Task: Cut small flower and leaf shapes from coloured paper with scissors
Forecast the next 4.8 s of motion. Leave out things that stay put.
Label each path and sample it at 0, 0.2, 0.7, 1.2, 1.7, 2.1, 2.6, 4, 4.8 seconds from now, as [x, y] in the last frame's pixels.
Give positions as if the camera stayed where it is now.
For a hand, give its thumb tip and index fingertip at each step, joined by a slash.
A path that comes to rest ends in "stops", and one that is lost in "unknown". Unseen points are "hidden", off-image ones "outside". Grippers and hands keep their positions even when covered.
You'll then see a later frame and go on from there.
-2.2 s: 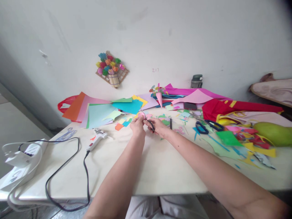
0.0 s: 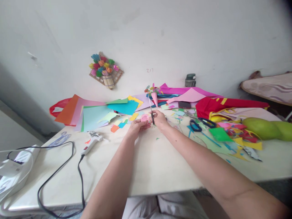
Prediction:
black-handled scissors: [152, 113] [154, 112] [154, 112] [154, 112] [154, 113] [148, 118] [147, 120] stops
small pink paper piece: [145, 120] [145, 118] [145, 117] [145, 117] [140, 116] [136, 115] stops
left hand: [149, 121]/[148, 122] [150, 119]/[148, 121] [149, 118]/[148, 120] [149, 117]/[147, 120] [143, 115]/[142, 118] [138, 114]/[137, 117] stops
right hand: [150, 118]/[149, 113] [150, 117]/[151, 112] [150, 117]/[152, 112] [150, 116]/[152, 112] [147, 116]/[150, 113] [144, 119]/[147, 122] [144, 121]/[148, 126] [143, 124]/[148, 126] [142, 125]/[147, 126]

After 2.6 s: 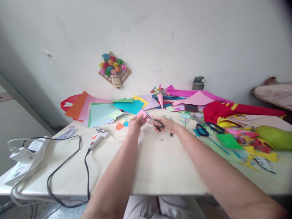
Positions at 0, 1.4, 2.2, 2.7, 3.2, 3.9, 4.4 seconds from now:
right hand: [150, 121]/[154, 126] [149, 124]/[153, 127] [148, 125]/[152, 126] [149, 126]/[149, 125] stops

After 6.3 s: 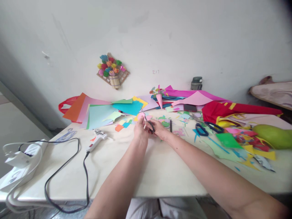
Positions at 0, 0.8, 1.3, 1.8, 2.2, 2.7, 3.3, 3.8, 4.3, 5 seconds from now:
black-handled scissors: [148, 122] [148, 123] [158, 115] [157, 115] [157, 115] [157, 115] [154, 118] [153, 122] stops
small pink paper piece: [141, 115] [142, 116] [146, 118] [151, 121] [150, 121] [149, 119] [142, 115] stops
left hand: [143, 116]/[144, 119] [143, 116]/[143, 119] [148, 117]/[146, 120] [153, 122]/[150, 124] [154, 121]/[150, 125] [152, 118]/[149, 122] [144, 115]/[141, 119] stops
right hand: [144, 122]/[145, 126] [142, 124]/[145, 125] [151, 117]/[155, 114] [154, 122]/[154, 117] [155, 121]/[154, 115] [154, 119]/[154, 114] [150, 121]/[153, 123] [149, 126]/[154, 127] stops

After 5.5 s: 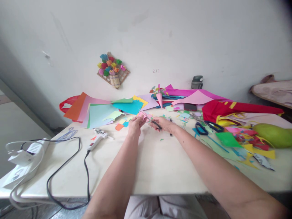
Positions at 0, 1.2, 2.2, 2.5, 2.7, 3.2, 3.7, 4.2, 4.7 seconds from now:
right hand: [148, 127]/[151, 125] [147, 125]/[149, 125] [144, 124]/[147, 124] [144, 124]/[146, 125] [144, 124]/[147, 125] [143, 123]/[145, 124] [142, 124]/[145, 124] stops

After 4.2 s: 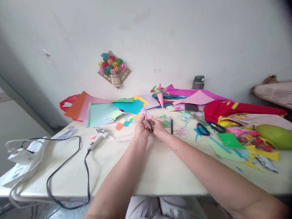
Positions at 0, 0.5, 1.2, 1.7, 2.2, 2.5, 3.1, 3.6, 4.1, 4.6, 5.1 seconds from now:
black-handled scissors: [148, 121] [148, 121] [156, 115] [157, 115] [158, 113] [159, 113] [157, 115] [154, 119] stops
small pink paper piece: [142, 114] [143, 114] [146, 116] [150, 120] [151, 118] [151, 116] [146, 116] [143, 115] [144, 115] stops
left hand: [145, 114]/[146, 116] [145, 114]/[145, 116] [146, 116]/[142, 121] [151, 121]/[148, 124] [153, 120]/[151, 122] [153, 118]/[151, 121] [148, 115]/[145, 117] [145, 114]/[142, 118] stops
right hand: [143, 124]/[146, 123] [143, 123]/[144, 122] [150, 119]/[153, 116] [155, 121]/[154, 115] [155, 118]/[155, 113] [155, 117]/[156, 112] [151, 119]/[154, 116] [150, 121]/[154, 125] [149, 123]/[154, 126] stops

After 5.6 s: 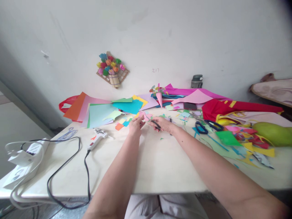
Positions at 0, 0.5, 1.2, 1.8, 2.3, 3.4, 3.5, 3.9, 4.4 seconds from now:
black-handled scissors: [152, 120] [151, 121] [150, 120] [149, 120] [148, 121] [147, 122] [147, 122] [152, 117] [156, 115]
small pink paper piece: [143, 116] [142, 115] [141, 115] [140, 114] [140, 114] [141, 115] [141, 115] [143, 114] [149, 119]
left hand: [144, 115]/[142, 118] [144, 115]/[142, 118] [143, 114]/[141, 117] [143, 114]/[141, 117] [141, 116]/[140, 117] [142, 115]/[142, 119] [141, 114]/[141, 117] [145, 114]/[142, 118] [151, 121]/[147, 124]
right hand: [147, 124]/[151, 125] [147, 125]/[150, 125] [146, 124]/[149, 124] [144, 124]/[147, 123] [143, 125]/[145, 123] [141, 125]/[143, 123] [142, 124]/[144, 122] [146, 119]/[149, 118] [152, 121]/[152, 115]

